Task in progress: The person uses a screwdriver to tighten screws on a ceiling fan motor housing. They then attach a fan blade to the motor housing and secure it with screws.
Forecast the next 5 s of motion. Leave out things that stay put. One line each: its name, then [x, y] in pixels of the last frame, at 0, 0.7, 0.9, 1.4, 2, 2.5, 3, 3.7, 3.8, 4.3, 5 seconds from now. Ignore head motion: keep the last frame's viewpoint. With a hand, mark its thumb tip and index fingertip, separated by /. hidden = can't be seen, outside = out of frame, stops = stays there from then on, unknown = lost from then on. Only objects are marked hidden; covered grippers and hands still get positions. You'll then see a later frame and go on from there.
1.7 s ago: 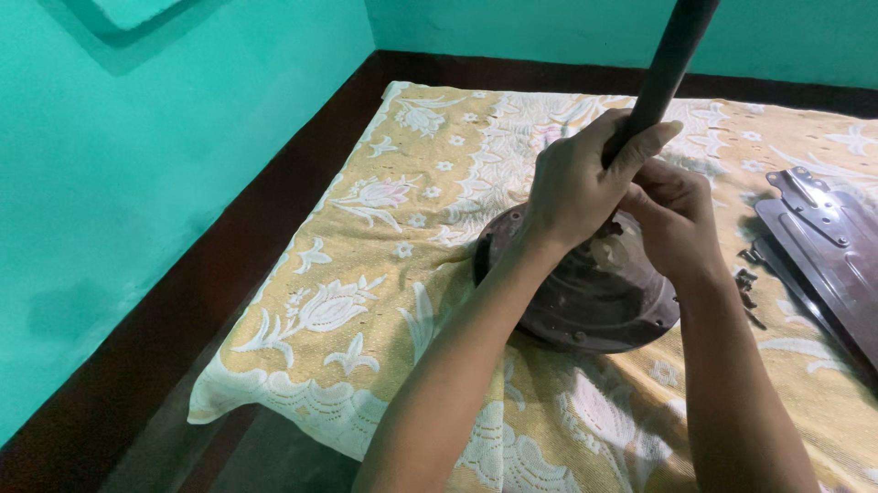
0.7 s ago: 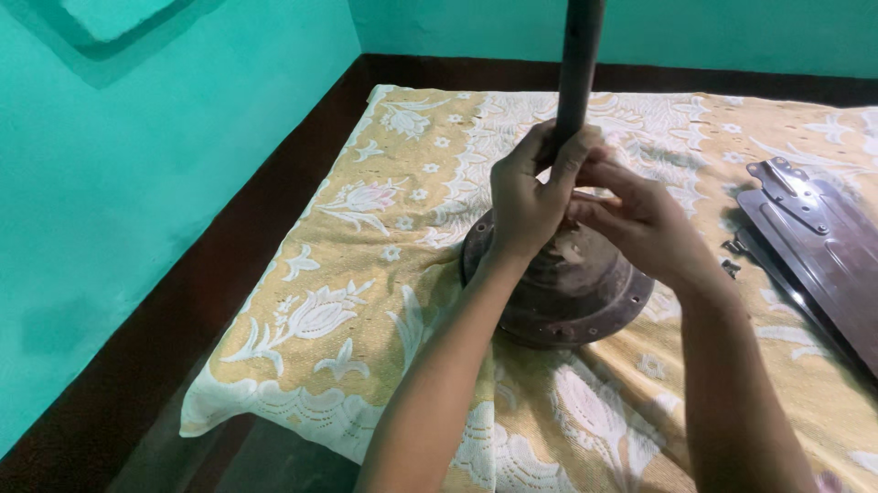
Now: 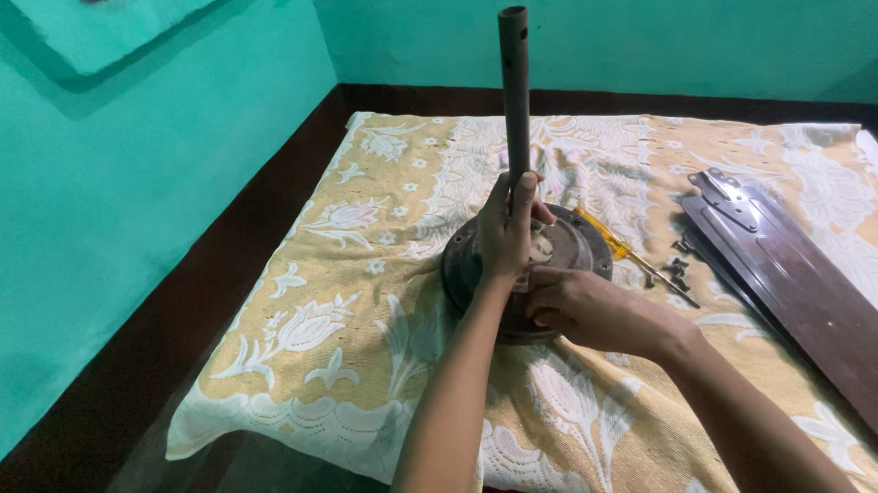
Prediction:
dark ceiling fan motor housing with downrod: [527, 271] [525, 268] [525, 270] [524, 269] [520, 271] [517, 274] [518, 274] [515, 269] [514, 272] [509, 273] [517, 269]
left hand: [530, 177]/[540, 179] [559, 191]/[545, 219] [549, 186]/[545, 219] [546, 188]/[543, 217] [534, 182]/[534, 207] [542, 183]/[535, 200] [539, 172]/[535, 199] [531, 184]/[525, 188] [506, 215]/[477, 170] [402, 304]/[411, 295] [387, 279]/[423, 256]
right hand: [537, 321]/[529, 323] [595, 228]/[590, 216] [579, 221]/[572, 211] [623, 273]/[618, 268] [576, 210]/[565, 211] [570, 220]/[555, 213] [565, 221]/[548, 216] [551, 246]/[522, 186] [536, 230]/[508, 194] [497, 219]/[495, 229] [498, 213]/[500, 222]

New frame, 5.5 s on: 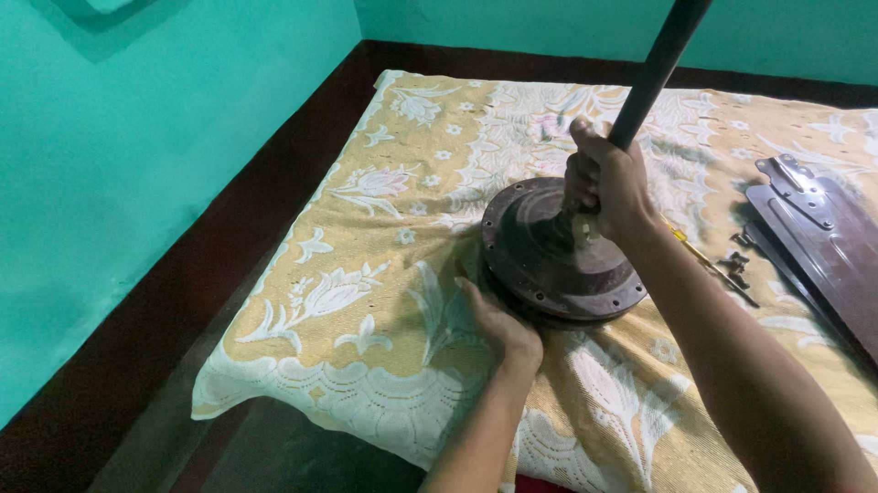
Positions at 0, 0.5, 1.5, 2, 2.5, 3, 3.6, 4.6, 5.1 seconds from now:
dark ceiling fan motor housing with downrod: [564, 251] [571, 256] [562, 250] [562, 256] [561, 254] [567, 254] [588, 256] [579, 247] [580, 247]
left hand: [459, 285]/[472, 257] [452, 286]/[475, 252] [450, 280]/[480, 247] [456, 279]/[475, 245] [454, 279]/[472, 247] [487, 255]/[486, 249] [535, 269]/[496, 258] [507, 226]/[509, 215] [470, 248]/[492, 229]
right hand: [574, 128]/[598, 161] [577, 146]/[605, 177] [580, 148]/[582, 184] [567, 161]/[583, 191] [567, 170]/[588, 190] [566, 170]/[594, 191] [637, 215]/[633, 199] [660, 239]/[644, 228] [663, 248]/[677, 223]

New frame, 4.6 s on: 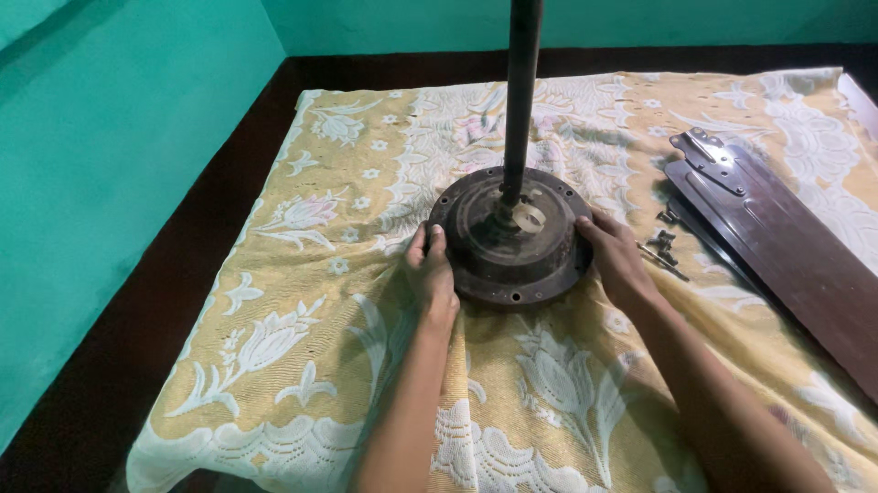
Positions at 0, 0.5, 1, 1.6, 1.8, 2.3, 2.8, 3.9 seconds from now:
left hand: [436, 224]/[438, 212] [401, 253]/[425, 228] [396, 255]/[404, 227] [389, 253]/[403, 225] [429, 232]/[416, 227] [438, 234]/[417, 221] stops
right hand: [582, 215]/[568, 206] [587, 224]/[597, 197] [534, 192]/[562, 132] [482, 162]/[486, 192] [536, 184]/[532, 169] [666, 240]/[652, 230] [650, 224]/[644, 219] [509, 285]/[499, 280]

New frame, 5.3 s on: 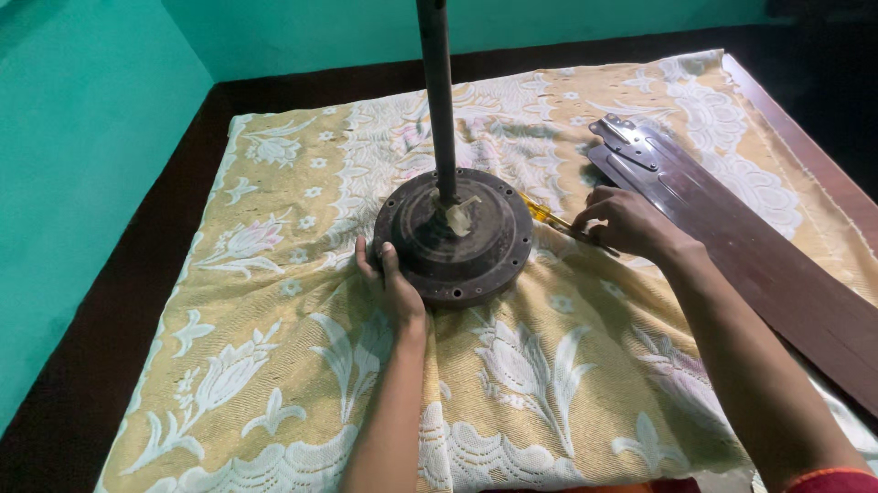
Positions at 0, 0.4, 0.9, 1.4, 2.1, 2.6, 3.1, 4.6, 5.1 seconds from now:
small dark metal screw: [576, 230] [517, 239] [451, 278] [451, 280] [464, 272] [452, 281] [450, 282] [456, 287] [456, 287]
left hand: [384, 245]/[362, 234] [383, 237]/[356, 230] [379, 240]/[358, 229] [379, 238]/[356, 228] [378, 238]/[356, 229] [380, 237]/[356, 228] [380, 240]/[358, 230] [374, 242]/[344, 236] [418, 236]/[370, 205]
right hand: [593, 236]/[576, 229] [530, 241]/[513, 216] [465, 280]/[451, 265] [460, 283]/[451, 276] [477, 268]/[465, 262] [464, 282]/[454, 274] [459, 285]/[450, 278] [544, 236]/[542, 227] [579, 234]/[578, 230]

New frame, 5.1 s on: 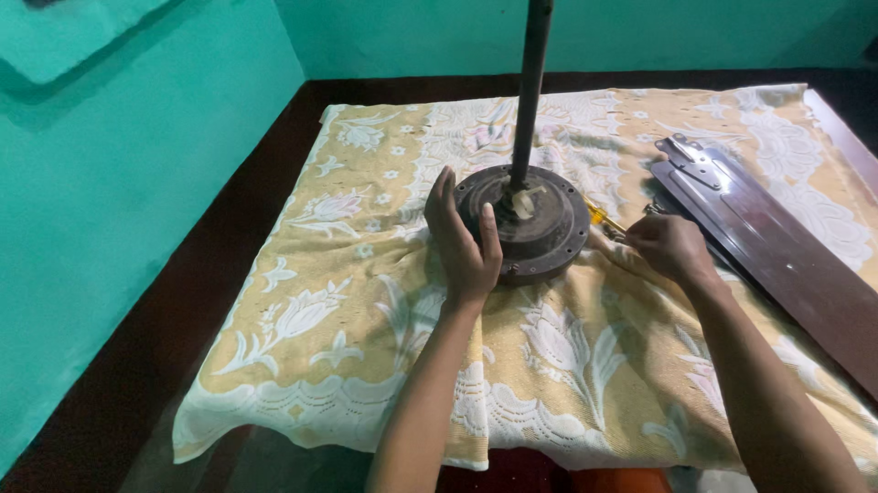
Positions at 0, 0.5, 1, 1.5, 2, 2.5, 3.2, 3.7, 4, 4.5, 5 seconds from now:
yellow-handled screwdriver: [609, 223] [601, 211] [593, 120] [556, 175] [549, 179] [550, 181] [549, 181] [551, 181] [549, 182] [525, 178] [532, 165]
left hand: [486, 208]/[450, 174] [473, 224]/[451, 197] [476, 224]/[454, 195] [476, 223]/[451, 195] [475, 224]/[452, 196] [472, 223]/[454, 197] [470, 224]/[453, 199] [471, 223]/[454, 199] [471, 224]/[454, 200] [499, 174]/[451, 133] [562, 155]/[542, 108]
right hand: [631, 242]/[629, 239] [588, 223]/[601, 207] [609, 157]/[604, 148] [552, 211]/[543, 194] [545, 212]/[535, 195] [543, 214]/[537, 199] [543, 214]/[535, 199] [545, 214]/[538, 200] [543, 216]/[534, 202] [521, 217]/[511, 179] [512, 236]/[505, 224]

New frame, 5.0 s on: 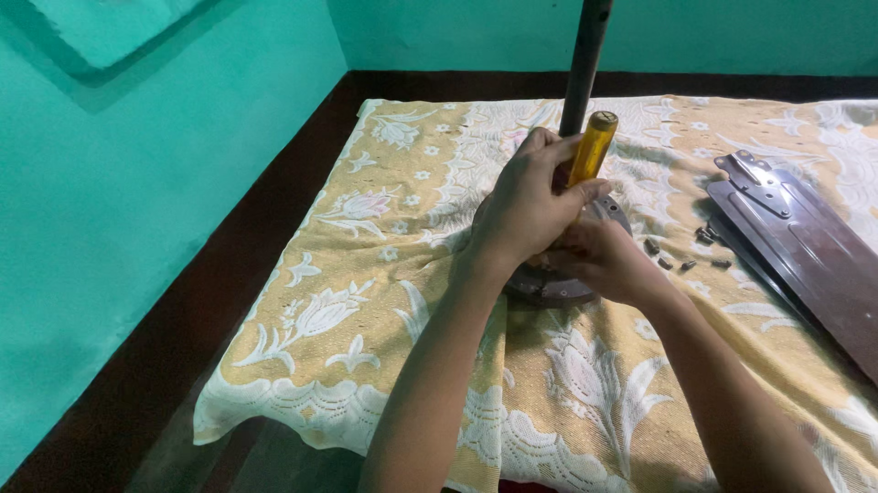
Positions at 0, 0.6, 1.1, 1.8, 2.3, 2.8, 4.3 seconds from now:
yellow-handled screwdriver: [575, 194] [559, 193] [567, 196] [549, 208] [541, 194] [564, 192] [540, 200]
left hand: [610, 185]/[592, 132] [602, 172]/[572, 117] [605, 184]/[583, 114] [600, 179]/[571, 142] [588, 168]/[551, 130] [577, 187]/[562, 141] [555, 181]/[555, 150]
right hand: [548, 263]/[542, 249] [554, 262]/[542, 249] [555, 258]/[545, 240] [543, 255]/[557, 239] [553, 264]/[531, 246] [554, 246]/[560, 235] [531, 248]/[551, 240]

